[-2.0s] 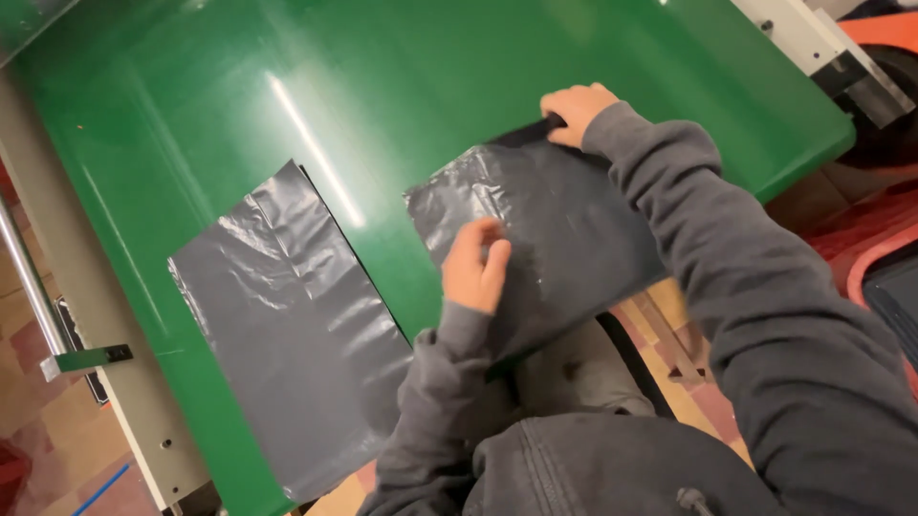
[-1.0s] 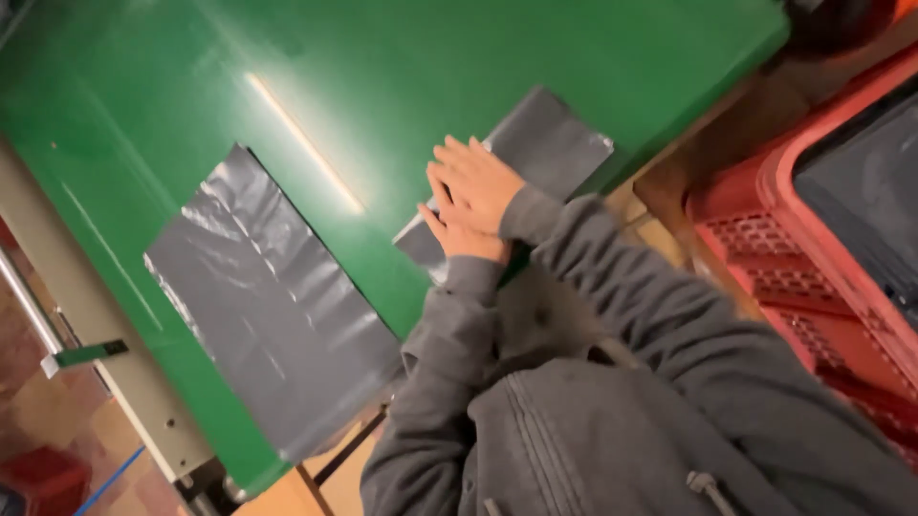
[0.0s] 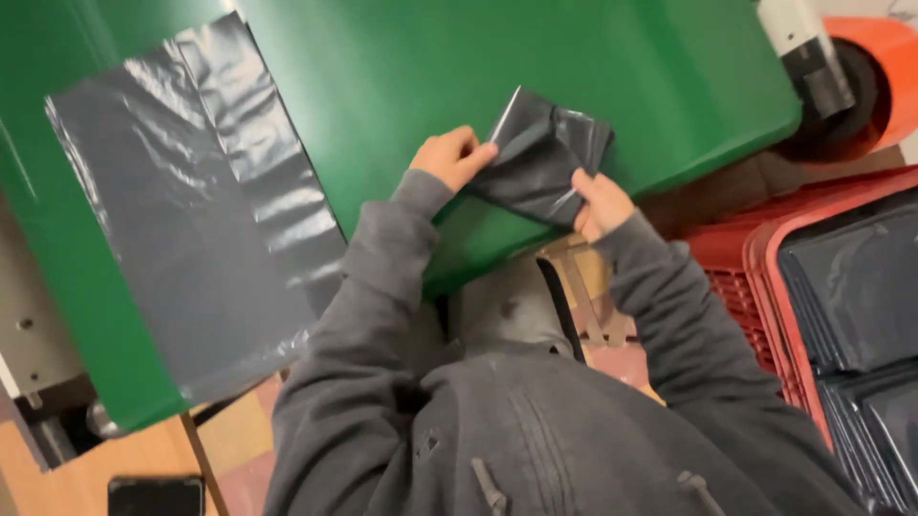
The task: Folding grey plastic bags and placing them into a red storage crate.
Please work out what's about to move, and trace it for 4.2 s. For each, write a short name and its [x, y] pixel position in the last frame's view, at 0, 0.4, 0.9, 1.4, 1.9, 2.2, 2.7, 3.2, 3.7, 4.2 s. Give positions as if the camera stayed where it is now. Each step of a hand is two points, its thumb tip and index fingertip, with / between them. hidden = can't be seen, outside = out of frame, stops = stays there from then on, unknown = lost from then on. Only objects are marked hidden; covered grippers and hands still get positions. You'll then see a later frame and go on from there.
grey plastic bag: [198, 208] [198, 208] [198, 208] [188, 250] [140, 245] outside [175, 151] [175, 135] [98, 146] [135, 172]
left hand: [497, 153]/[476, 167] [502, 148]/[474, 145] [221, 341]/[195, 337] [195, 321]/[205, 326] [175, 337]/[176, 336] [75, 369]/[99, 353] [139, 171]/[123, 161] [157, 159]/[174, 141] [47, 220]/[36, 192] [182, 279]/[173, 276]
right hand: [572, 171]/[564, 171] [578, 160]/[572, 164] [417, 296]/[420, 281] [363, 300]/[370, 299] [354, 305]/[365, 286] [348, 294]/[335, 260] [283, 91]/[294, 90] [258, 86]/[255, 64] [259, 133]/[237, 136] [183, 256]/[163, 249]

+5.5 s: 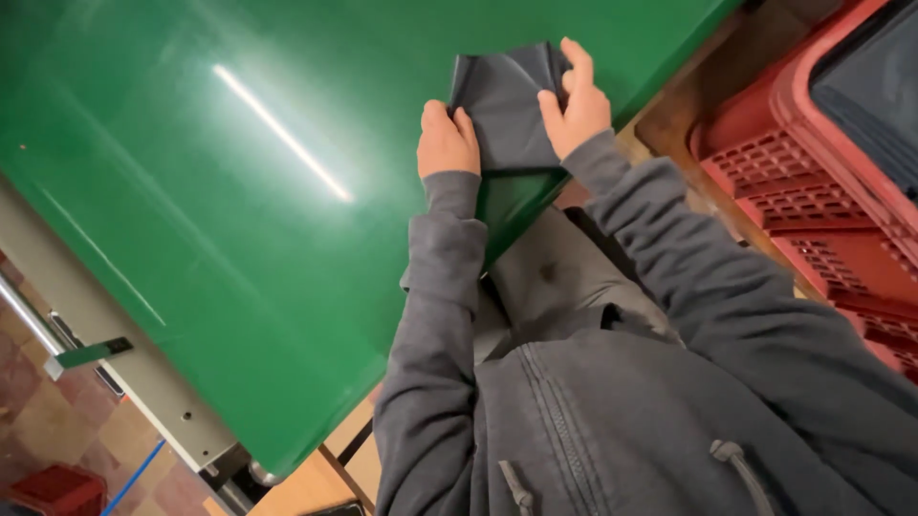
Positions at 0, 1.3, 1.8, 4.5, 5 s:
grey plastic bag: [508, 110] outside outside hidden hidden
left hand: [459, 114]/[447, 116] [788, 254]/[817, 233] [737, 250]/[755, 235] [438, 283]/[434, 276] [436, 338]/[435, 332]
right hand: [552, 97]/[571, 43] outside outside unknown

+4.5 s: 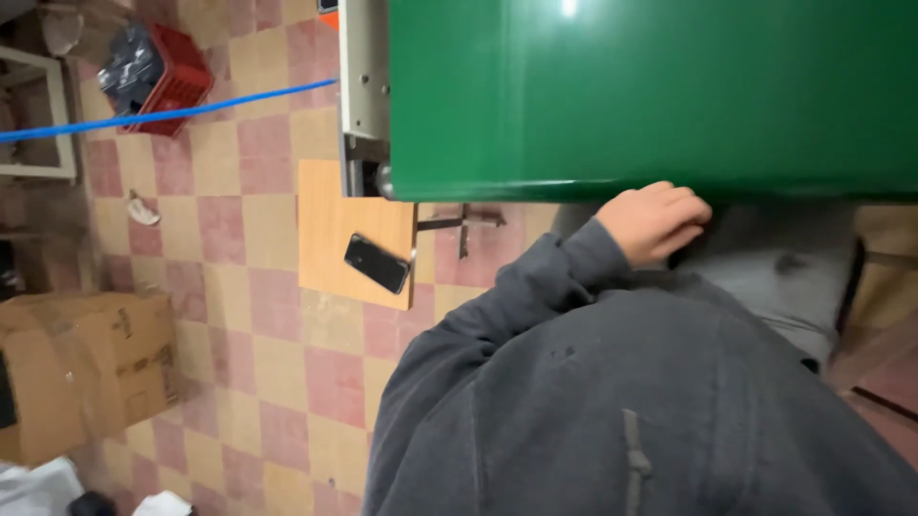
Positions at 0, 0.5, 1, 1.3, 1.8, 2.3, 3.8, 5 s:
grey plastic bag: hidden outside outside [582, 67] [570, 108] [540, 129] [583, 81] [559, 106]
left hand: [697, 232]/[696, 220] [621, 282]/[624, 275] [541, 245]/[553, 241] [506, 238]/[527, 238] [483, 221]/[501, 201] [490, 209]/[484, 207] [481, 180]/[472, 184] [420, 83]/[468, 91]

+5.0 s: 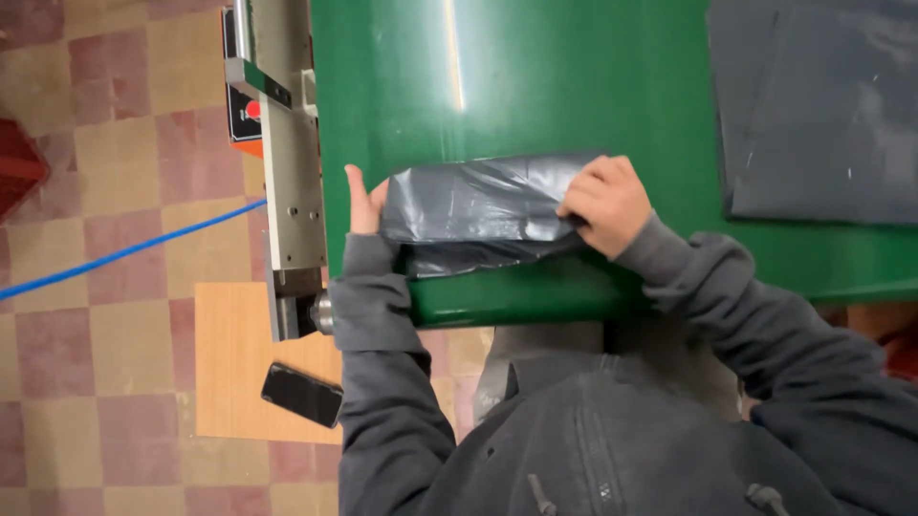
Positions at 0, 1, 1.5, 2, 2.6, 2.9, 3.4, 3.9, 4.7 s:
grey plastic bag: [488, 212] [531, 260] [545, 288] [635, 245] stops
grey plastic bag: [821, 107] [821, 107] [821, 107] outside [896, 116] [904, 144] [823, 135] [815, 151] [880, 172]
left hand: [356, 170]/[405, 176] [450, 247]/[490, 273] [525, 272]/[500, 254] [833, 205]/[784, 192] [856, 193]/[800, 181] [839, 149]/[792, 83] [764, 92]/[743, 93] [803, 111]/[771, 91] [844, 252]/[826, 194]
right hand: [573, 208]/[564, 208] [553, 307]/[553, 307] outside outside outside outside outside outside outside

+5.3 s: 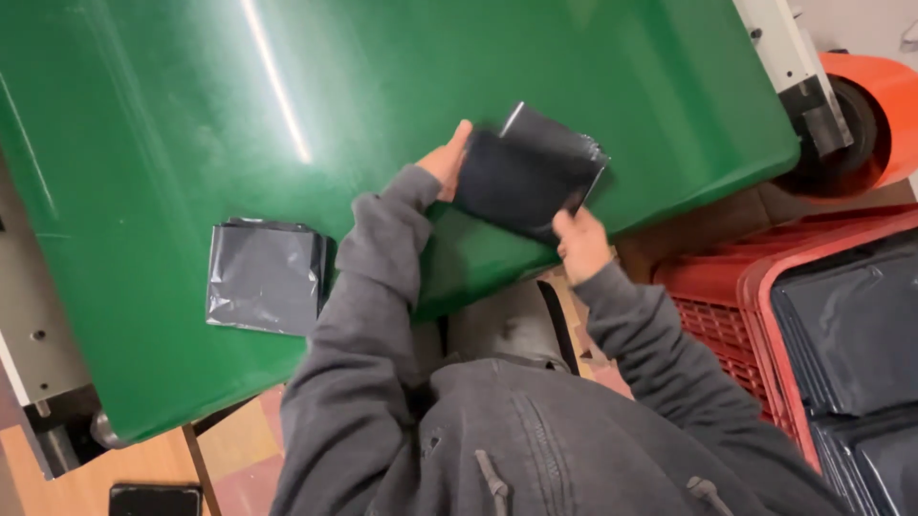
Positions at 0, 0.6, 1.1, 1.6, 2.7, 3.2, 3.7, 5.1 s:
grey plastic bag: [531, 172] [537, 207] [304, 241] [352, 312] hidden hidden hidden hidden
black smartphone: [155, 502] [155, 502] [155, 502] hidden hidden [49, 490] [28, 488] [67, 501]
left hand: [468, 133]/[482, 178] [476, 219]/[477, 210] [262, 229]/[234, 223] [337, 294]/[325, 275] [468, 435]/[469, 419] [122, 448]/[63, 486] [98, 448]/[24, 488] [36, 497]/[31, 494]
right hand: [556, 220]/[553, 213] [540, 216]/[556, 187] [332, 242]/[338, 221] [355, 280]/[352, 227] unknown

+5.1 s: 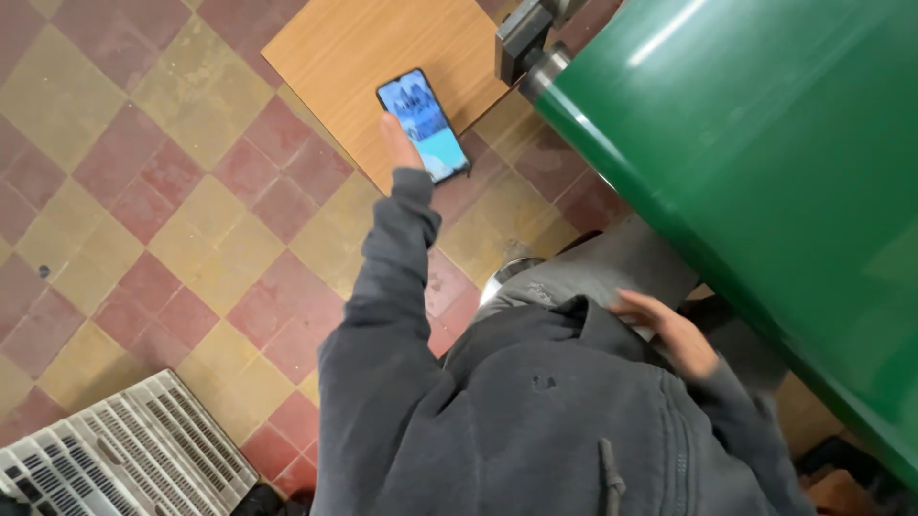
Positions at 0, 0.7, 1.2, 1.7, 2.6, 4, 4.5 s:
black smartphone: [423, 126] [477, 105] stops
grey plastic bag: hidden outside [833, 165] outside outside [877, 141] [865, 152]
left hand: [396, 102]/[386, 97] [599, 220]/[613, 226] [636, 210]/[634, 217] [670, 212]/[646, 210] [713, 121]/[705, 132] [859, 11]/outside outside
right hand: [671, 326]/[622, 293] outside outside outside outside outside outside

